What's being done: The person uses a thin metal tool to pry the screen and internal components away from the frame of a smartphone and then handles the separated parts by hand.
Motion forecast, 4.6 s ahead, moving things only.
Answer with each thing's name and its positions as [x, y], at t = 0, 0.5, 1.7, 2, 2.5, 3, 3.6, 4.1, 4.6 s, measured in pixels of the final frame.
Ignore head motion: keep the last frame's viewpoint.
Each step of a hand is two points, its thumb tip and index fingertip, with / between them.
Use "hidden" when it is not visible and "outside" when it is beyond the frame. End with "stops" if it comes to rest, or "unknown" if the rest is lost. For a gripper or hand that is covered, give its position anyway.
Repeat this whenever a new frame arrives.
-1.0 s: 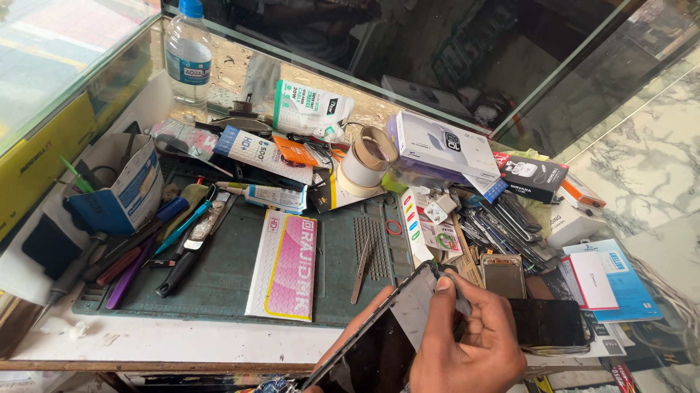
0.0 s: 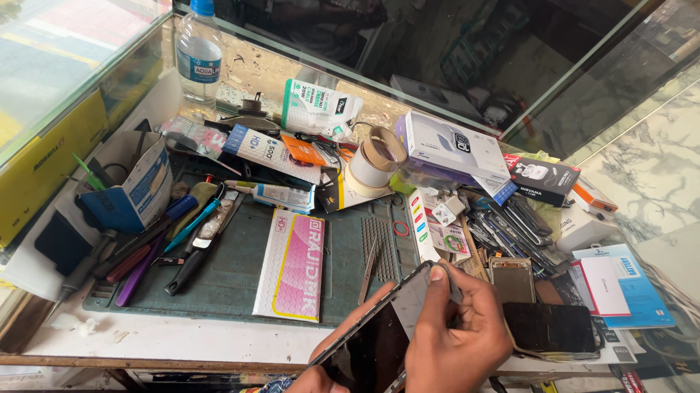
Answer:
smartphone frame: [374, 338] [378, 330] [400, 364] [408, 378] [379, 373] [357, 375] [343, 375] [305, 356] [310, 344]
thin metal pry tool: [453, 288] [458, 291] hidden hidden hidden hidden [363, 362] hidden hidden
left hand: [354, 323]/[411, 312] [342, 322]/[402, 310] [358, 379]/[398, 299] [343, 392]/[409, 326] [319, 330]/[369, 321] [303, 306]/[353, 293] [303, 296]/[348, 298] [271, 279]/[291, 270] [277, 273]/[291, 261]
right hand: [437, 273]/[443, 267] [443, 278]/[454, 272] [463, 375]/[451, 355] outside/[431, 373] outside/[414, 375] [400, 367]/[391, 346] [369, 363]/[377, 349] [335, 321]/[333, 306] [338, 310]/[335, 297]

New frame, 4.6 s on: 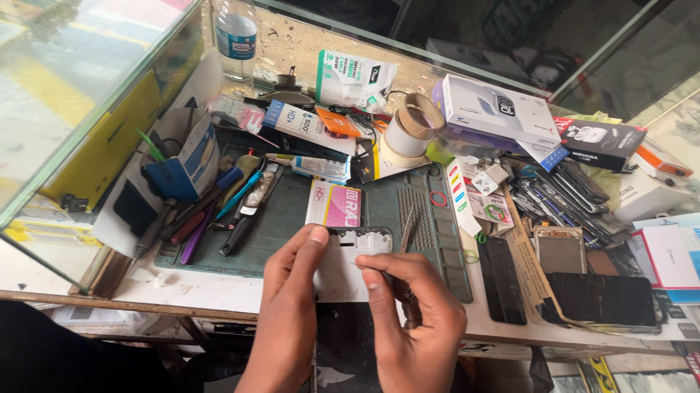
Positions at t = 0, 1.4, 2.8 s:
smartphone frame: [345, 306] [319, 267] [335, 249]
left hand: [313, 240]/[325, 231] [299, 239]/[303, 239] [331, 229]/[331, 210]
right hand: [369, 273]/[367, 261] [339, 244]/[341, 243] [383, 252]/[382, 244]

